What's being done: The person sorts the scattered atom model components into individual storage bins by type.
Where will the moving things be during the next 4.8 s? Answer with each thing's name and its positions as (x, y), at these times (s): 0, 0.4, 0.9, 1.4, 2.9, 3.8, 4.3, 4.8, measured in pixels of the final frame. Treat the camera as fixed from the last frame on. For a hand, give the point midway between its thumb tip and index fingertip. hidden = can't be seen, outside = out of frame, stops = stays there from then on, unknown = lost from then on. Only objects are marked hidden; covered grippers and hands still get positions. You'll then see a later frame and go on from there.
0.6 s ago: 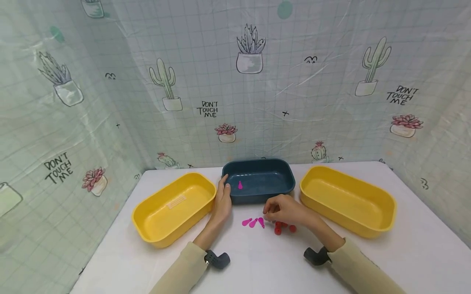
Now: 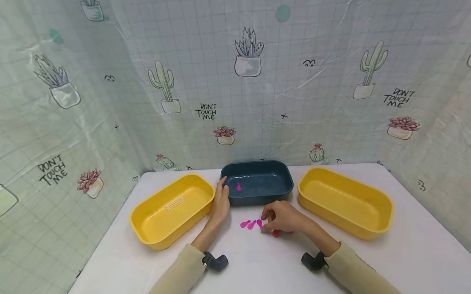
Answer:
pink teardrop-shaped model piece: (260, 223) (260, 222) (258, 222) (260, 221) (263, 214) (265, 209) (260, 202) (257, 192)
right hand: (261, 226) (260, 226) (260, 224) (262, 223) (264, 209) (262, 203) (258, 196) (254, 186)

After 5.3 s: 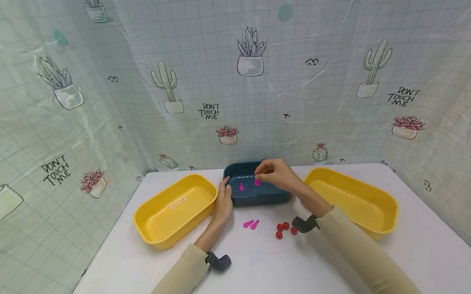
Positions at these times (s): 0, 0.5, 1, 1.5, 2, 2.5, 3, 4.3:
pink teardrop-shaped model piece: (258, 182) (256, 177) (252, 176) (251, 178) (250, 182) (249, 185) stops
right hand: (254, 177) (253, 172) (249, 171) (248, 174) (247, 177) (246, 179) stops

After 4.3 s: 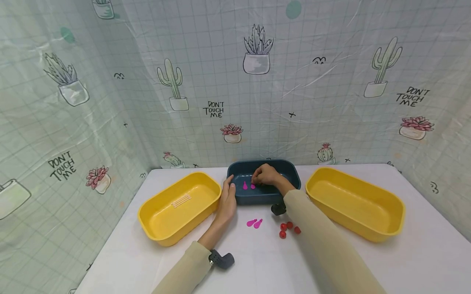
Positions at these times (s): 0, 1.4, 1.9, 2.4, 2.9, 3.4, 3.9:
right hand: (251, 182) (254, 175) (258, 182) (259, 196) (258, 210) (258, 215) (259, 219)

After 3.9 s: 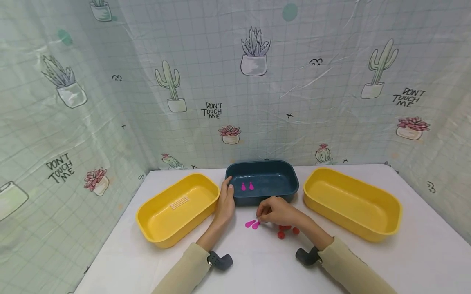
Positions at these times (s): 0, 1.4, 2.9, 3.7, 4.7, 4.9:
pink teardrop-shaped model piece: (256, 225) (256, 224) (259, 223) (263, 219) (263, 210) (263, 208)
right hand: (257, 220) (258, 223) (259, 219) (258, 212) (259, 206) (259, 203)

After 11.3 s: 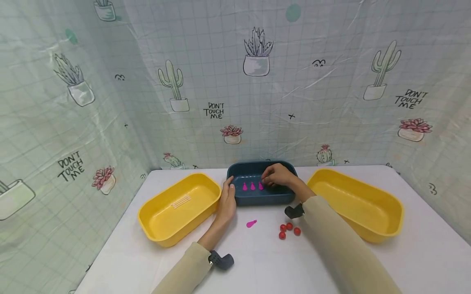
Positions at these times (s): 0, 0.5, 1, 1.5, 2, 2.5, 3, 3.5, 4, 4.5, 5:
pink teardrop-shaped model piece: (250, 224) (250, 224) (250, 224) (250, 224) (250, 224) (251, 224) (251, 225) (252, 225) (255, 224) (259, 223) (261, 218)
right hand: (261, 182) (262, 180) (261, 189) (257, 207) (254, 217) (253, 220) (254, 223) (254, 224) (257, 222) (257, 220) (260, 213)

